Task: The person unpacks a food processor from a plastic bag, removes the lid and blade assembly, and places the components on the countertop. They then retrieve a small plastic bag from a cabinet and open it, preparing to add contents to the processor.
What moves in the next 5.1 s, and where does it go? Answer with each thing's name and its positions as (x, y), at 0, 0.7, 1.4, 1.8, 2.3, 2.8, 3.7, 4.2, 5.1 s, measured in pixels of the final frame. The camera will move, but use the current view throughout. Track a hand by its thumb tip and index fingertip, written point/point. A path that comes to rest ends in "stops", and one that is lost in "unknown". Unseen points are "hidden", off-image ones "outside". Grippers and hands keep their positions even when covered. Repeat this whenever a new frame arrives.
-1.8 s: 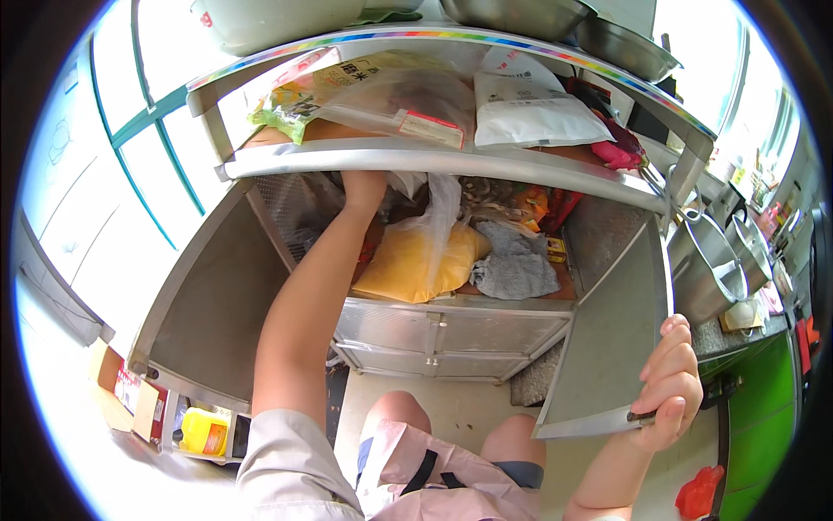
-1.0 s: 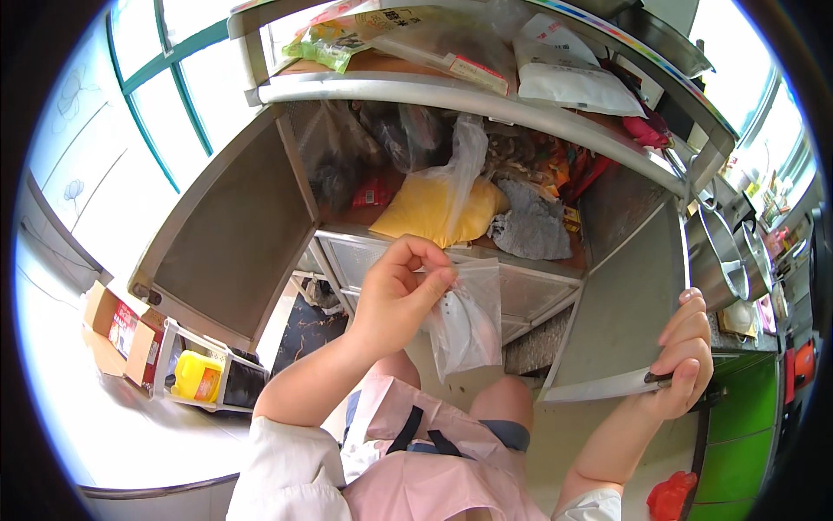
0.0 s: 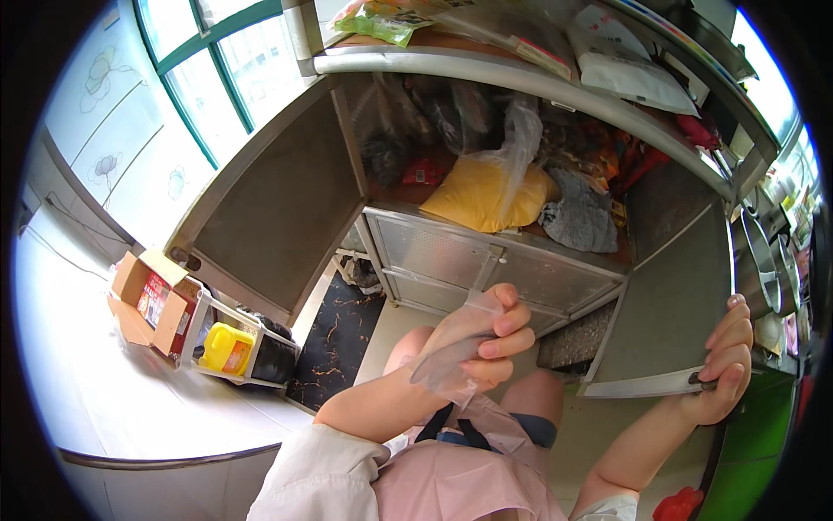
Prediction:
small clear plastic bag with blade: (456, 352) (480, 390) (482, 360) (473, 366) (468, 367) (462, 364) (450, 355) (443, 357) (441, 356)
small clear plastic bag with blade: hidden hidden (507, 342) (530, 347) (516, 344) (512, 347) (495, 340) (490, 337) (496, 333)
left hand: (496, 307)/(509, 294) (518, 351)/(531, 352) (482, 376)/(490, 341) (468, 352)/(480, 342) (468, 363)/(470, 335) (463, 359)/(469, 337) (446, 360)/(449, 323) (440, 359)/(442, 322) (438, 357)/(445, 314)
right hand: (736, 365)/(709, 374) (503, 403)/(528, 349) (506, 356)/(516, 345) (530, 352)/(526, 343) (524, 360)/(526, 341) (520, 362)/(521, 346) (501, 358)/(506, 339) (496, 355)/(498, 335) (501, 349)/(506, 329)

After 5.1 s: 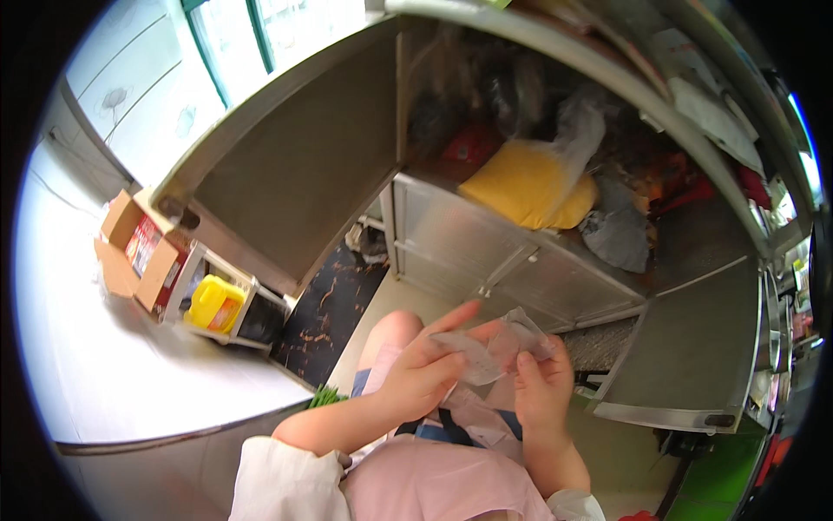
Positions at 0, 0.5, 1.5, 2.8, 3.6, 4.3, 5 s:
small clear plastic bag with blade: (466, 356) (406, 326) (186, 352) hidden hidden hidden hidden
small clear plastic bag with blade: (521, 336) (480, 285) hidden hidden hidden hidden hidden
left hand: (463, 357)/(475, 310) (400, 320)/(401, 305) (179, 335)/(175, 313) unknown
right hand: (524, 354)/(532, 334) (483, 308)/(484, 290) (511, 493)/(504, 494) unknown

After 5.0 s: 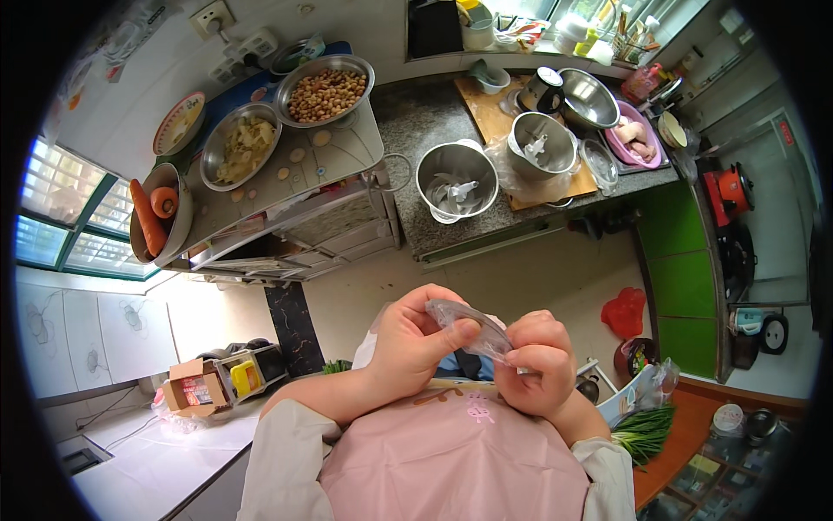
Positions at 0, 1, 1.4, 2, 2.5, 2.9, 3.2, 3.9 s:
small clear plastic bag with blade: (471, 330) (471, 331) (471, 331) (475, 328) (463, 321) (464, 322) (470, 322) (450, 303)
left hand: (468, 327)/(460, 310) (467, 331)/(461, 307) (471, 328)/(459, 308) (467, 328)/(465, 312) (431, 300)/(454, 300) (426, 307)/(449, 301) (428, 310)/(449, 300) (429, 321)/(439, 308)
right hand: (498, 351)/(514, 355) (494, 354)/(516, 356) (495, 360)/(518, 353) (508, 333)/(524, 325) (504, 315)/(499, 315) (512, 315)/(498, 315) (501, 327)/(499, 326) (464, 303)/(467, 308)

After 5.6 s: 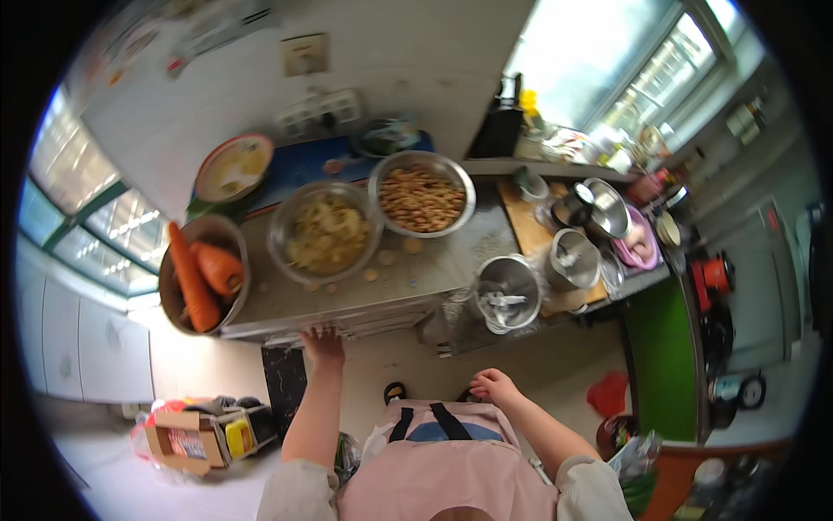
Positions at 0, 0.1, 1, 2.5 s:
left hand: (298, 329)/(313, 324) (301, 326)/(314, 321) (477, 324)/(468, 319) (500, 331)/(480, 315)
right hand: (478, 376)/(475, 377) (501, 388)/(499, 388) (553, 331)/(550, 322) (519, 286)/(515, 280)

